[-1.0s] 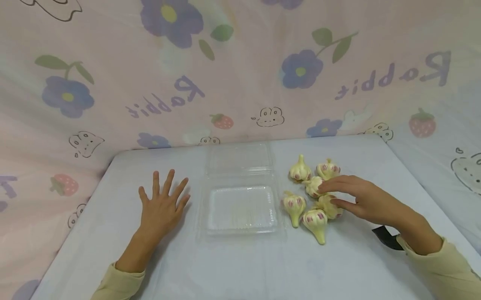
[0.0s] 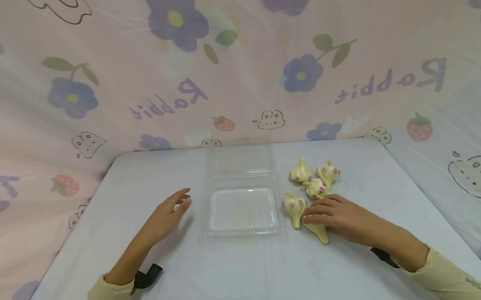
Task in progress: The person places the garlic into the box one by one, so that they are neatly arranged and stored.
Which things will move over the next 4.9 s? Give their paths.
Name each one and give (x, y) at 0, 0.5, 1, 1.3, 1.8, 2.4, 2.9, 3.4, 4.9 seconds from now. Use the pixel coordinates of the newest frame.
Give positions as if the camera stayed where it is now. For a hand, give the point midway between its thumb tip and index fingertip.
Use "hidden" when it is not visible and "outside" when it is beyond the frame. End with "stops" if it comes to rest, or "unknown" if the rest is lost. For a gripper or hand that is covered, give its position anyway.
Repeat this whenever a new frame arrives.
white garlic bulb with purple streaks: (316, 227) (314, 223) (308, 209) (304, 196) (297, 188) (289, 196) (288, 190) (263, 180) (224, 199)
left hand: (191, 195) (199, 201) (203, 205) (206, 208) (204, 207) (204, 209) stops
right hand: (317, 227) (315, 227) (311, 211) (308, 196) (299, 186) (290, 192) (291, 185) (263, 177) (224, 194)

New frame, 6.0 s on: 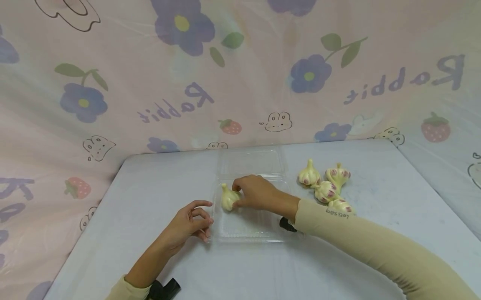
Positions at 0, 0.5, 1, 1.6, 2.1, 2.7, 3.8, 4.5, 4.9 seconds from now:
white garlic bulb with purple streaks: (341, 208) (341, 208) (341, 208) (341, 208) (341, 208) (341, 212) (340, 210) (346, 215) (336, 216)
right hand: (235, 201) (240, 194) (307, 187) (355, 192) (356, 207) (351, 216) (354, 203) (350, 207) (346, 212)

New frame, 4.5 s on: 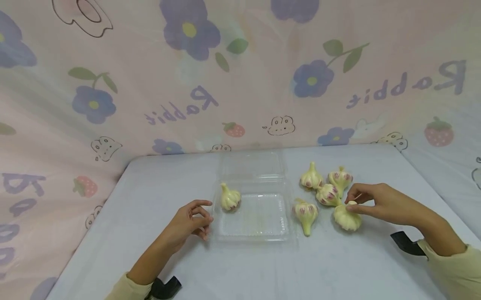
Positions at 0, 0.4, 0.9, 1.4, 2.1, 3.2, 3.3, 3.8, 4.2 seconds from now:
white garlic bulb with purple streaks: (347, 217) (337, 218) (336, 221) (336, 224) (334, 225) (332, 228) (332, 226) (333, 216) (334, 207)
right hand: (352, 209) (348, 215) (344, 220) (341, 223) (338, 227) (337, 229) (337, 227) (339, 218) (341, 211)

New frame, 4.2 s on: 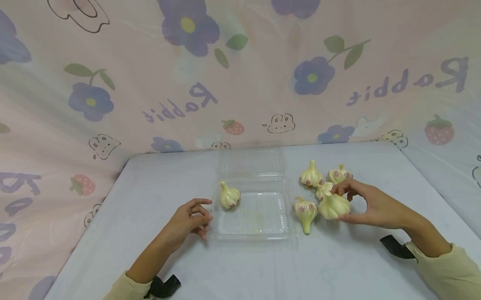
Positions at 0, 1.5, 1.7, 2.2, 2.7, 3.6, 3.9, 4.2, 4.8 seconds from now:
white garlic bulb with purple streaks: (334, 206) (298, 194) (291, 192) (272, 189) (252, 189) (255, 193) stops
right hand: (341, 209) (302, 195) (295, 191) (274, 188) (253, 190) (256, 193) (254, 193) (254, 196) (256, 196)

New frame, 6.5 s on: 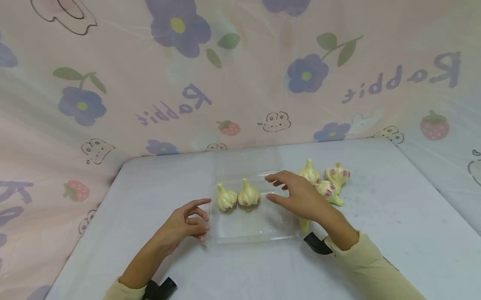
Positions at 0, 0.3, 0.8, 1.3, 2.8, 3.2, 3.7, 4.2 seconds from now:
white garlic bulb with purple streaks: (304, 222) (304, 222) (304, 211) (303, 212) (303, 218) (305, 217) (308, 235) (311, 225)
right hand: (269, 189) (299, 193) (308, 212) (305, 218) (307, 217) (311, 208) (310, 232) (310, 226)

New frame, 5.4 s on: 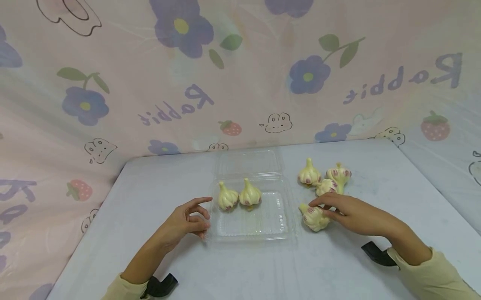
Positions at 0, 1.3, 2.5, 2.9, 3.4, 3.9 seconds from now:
right hand: (318, 211) (312, 208) (314, 215) (312, 219) (311, 217) (312, 214)

